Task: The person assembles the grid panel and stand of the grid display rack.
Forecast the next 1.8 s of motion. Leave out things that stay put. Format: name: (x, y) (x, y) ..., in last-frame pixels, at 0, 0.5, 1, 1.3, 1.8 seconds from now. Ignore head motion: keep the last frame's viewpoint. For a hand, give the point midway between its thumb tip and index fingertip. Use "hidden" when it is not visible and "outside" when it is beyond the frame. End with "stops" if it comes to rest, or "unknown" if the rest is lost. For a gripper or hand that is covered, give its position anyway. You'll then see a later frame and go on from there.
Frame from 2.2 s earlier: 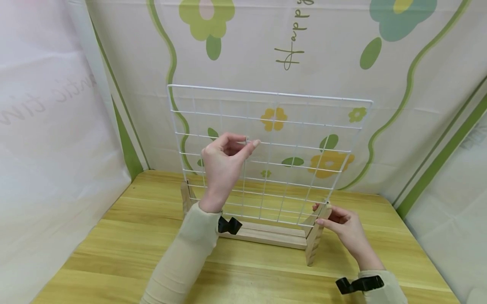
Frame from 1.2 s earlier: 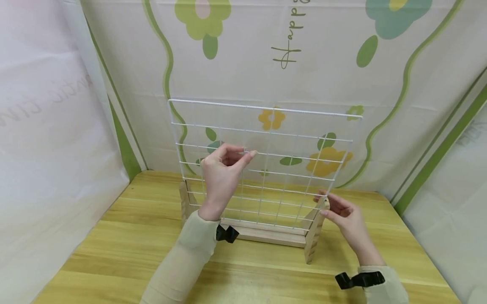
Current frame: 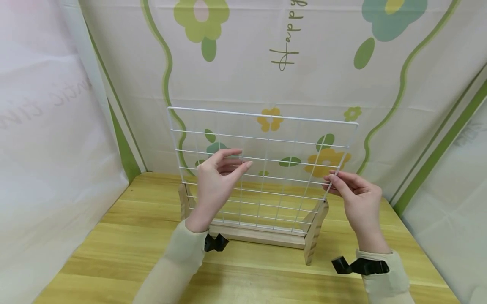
left hand: (246, 158) (210, 162) (167, 154) (172, 148) (177, 149)

